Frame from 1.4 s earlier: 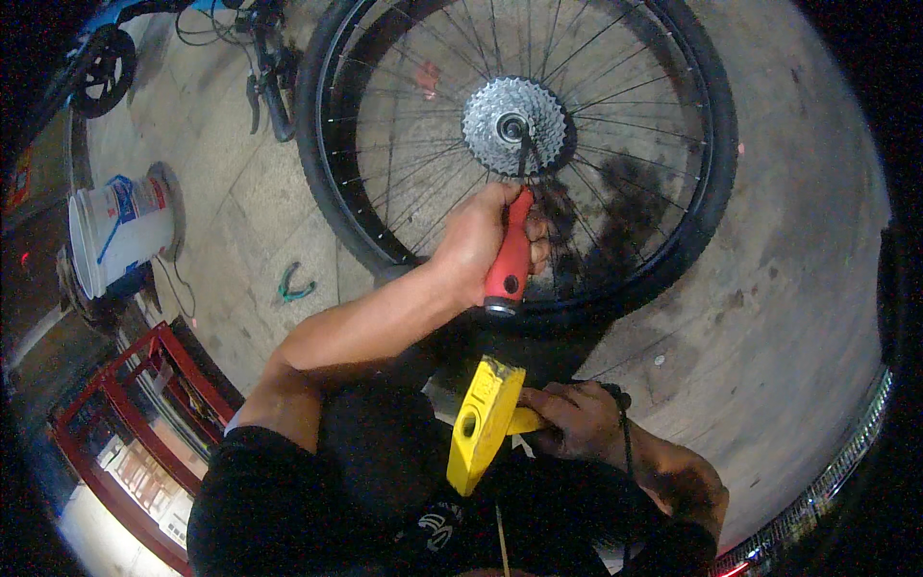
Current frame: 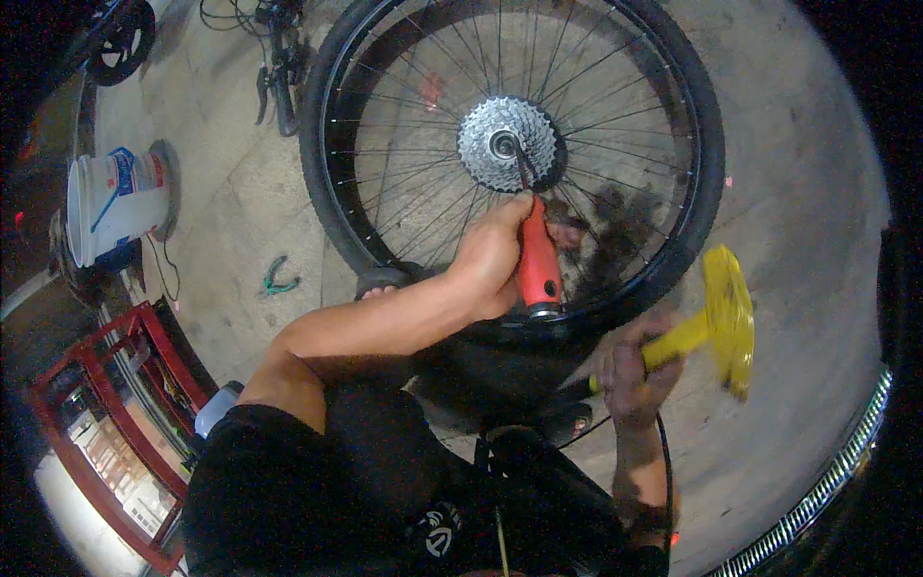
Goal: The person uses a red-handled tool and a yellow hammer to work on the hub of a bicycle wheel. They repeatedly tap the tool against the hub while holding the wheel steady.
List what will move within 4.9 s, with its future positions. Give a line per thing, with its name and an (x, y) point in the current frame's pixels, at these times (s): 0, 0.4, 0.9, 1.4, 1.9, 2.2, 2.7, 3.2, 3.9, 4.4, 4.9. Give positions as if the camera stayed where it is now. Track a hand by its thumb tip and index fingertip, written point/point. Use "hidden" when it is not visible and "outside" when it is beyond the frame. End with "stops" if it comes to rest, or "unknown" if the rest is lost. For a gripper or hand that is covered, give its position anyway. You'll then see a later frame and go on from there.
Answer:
red-handled screwdriver: (537, 245) (549, 243) (538, 243) (513, 238) (548, 237) (547, 241) (538, 261) (528, 249) (526, 252) (517, 245) (527, 245)
yellow hammer: (704, 329) (667, 278) (845, 402) (754, 559) (620, 247) (625, 264) (624, 288) (573, 384) (550, 414) (561, 406) (535, 420)
left hand: (523, 193)/(550, 211) (530, 191)/(556, 206) (528, 190)/(545, 204) (511, 195)/(523, 207) (539, 192)/(557, 202) (526, 253)/(542, 194) (525, 290)/(558, 258) (518, 281)/(548, 250) (521, 292)/(543, 256) (517, 280)/(538, 243) (524, 281)/(546, 242)
right hand: (626, 345)/(634, 324) (622, 302)/(614, 257) (810, 427)/(823, 405) (687, 570)/(716, 530) (532, 308)/(579, 261) (538, 310)/(583, 268) (535, 331)/(575, 294) (592, 351)/(566, 354) (527, 381)/(518, 383) (526, 402)/(522, 382) (511, 418)/(511, 376)

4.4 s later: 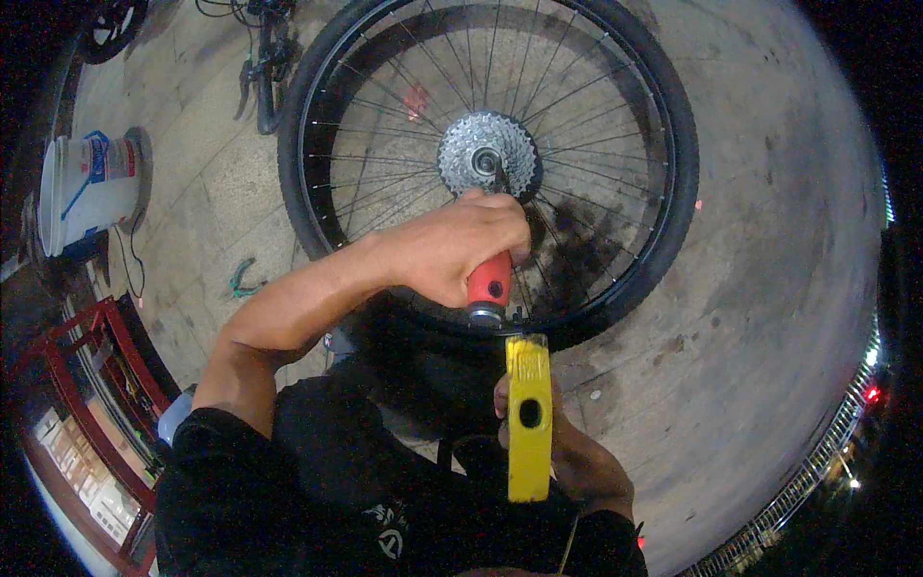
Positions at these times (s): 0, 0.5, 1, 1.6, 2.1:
red-handled screwdriver: (493, 263) (502, 263) (506, 263) (517, 261) (525, 262)
yellow hammer: (529, 415) (502, 429) (526, 412) (551, 399) (555, 400)
left hand: (491, 295)/(514, 261) (497, 297)/(521, 260) (504, 294)/(526, 258) (518, 288)/(540, 254) (529, 296)/(544, 247)
right hand: (495, 412)/(491, 393) (478, 427)/(479, 386) (489, 413)/(491, 383) (534, 402)/(521, 388) (513, 421)/(522, 385)

